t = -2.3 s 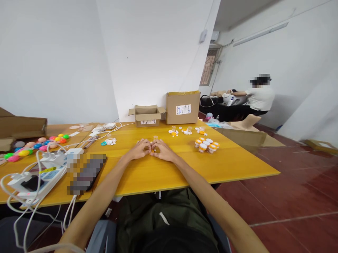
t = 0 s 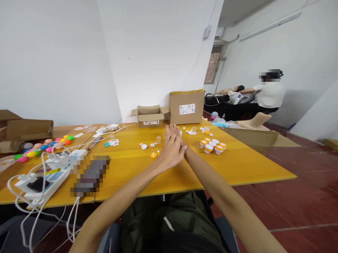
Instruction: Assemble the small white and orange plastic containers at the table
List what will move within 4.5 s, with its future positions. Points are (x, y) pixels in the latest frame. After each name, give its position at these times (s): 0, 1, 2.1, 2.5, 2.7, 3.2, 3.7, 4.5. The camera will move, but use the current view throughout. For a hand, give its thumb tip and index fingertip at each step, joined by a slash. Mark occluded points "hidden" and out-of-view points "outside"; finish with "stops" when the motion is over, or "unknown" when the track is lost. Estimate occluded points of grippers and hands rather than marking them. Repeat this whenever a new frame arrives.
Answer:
left hand: (185, 147)/(184, 148) (153, 157)/(154, 152) (154, 157)/(155, 153) (155, 157)/(155, 154) (155, 157)/(154, 154) (155, 157)/(154, 154) (157, 158)/(156, 155) (156, 160)/(154, 156)
right hand: (161, 136)/(159, 132) (155, 153)/(153, 154) (156, 153)/(154, 155) (155, 153)/(154, 156) (155, 153)/(154, 156) (159, 152)/(153, 156) (159, 151)/(157, 154) (159, 151)/(158, 155)

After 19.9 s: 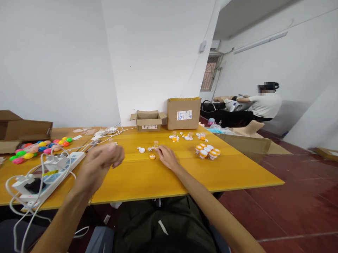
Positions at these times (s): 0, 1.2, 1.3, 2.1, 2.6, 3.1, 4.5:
white round plastic cap: (142, 150) (142, 150) (142, 150) (142, 150) (141, 149) (145, 150) (147, 145)
left hand: (98, 173)/(97, 186) (195, 181)/(189, 175) (190, 174)/(185, 171) (143, 148)/(144, 145) (142, 151)/(144, 149) (146, 152)/(147, 147) (147, 145)/(147, 148)

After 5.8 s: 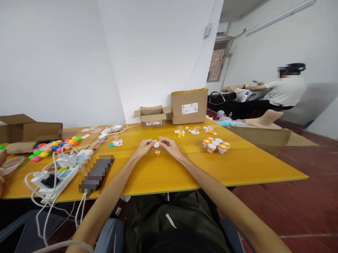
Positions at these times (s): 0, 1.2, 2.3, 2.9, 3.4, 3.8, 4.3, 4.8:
left hand: (158, 140)/(153, 149) (160, 145)/(154, 152) (161, 150)/(158, 153) (161, 152)/(157, 152) (162, 152)/(158, 152) stops
right hand: (157, 143)/(158, 145) (156, 157)/(156, 148) (156, 156)/(156, 148) (157, 157)/(155, 150) (157, 151)/(156, 151) (156, 152)/(156, 150) (157, 150)/(156, 150) (156, 152)/(155, 151)

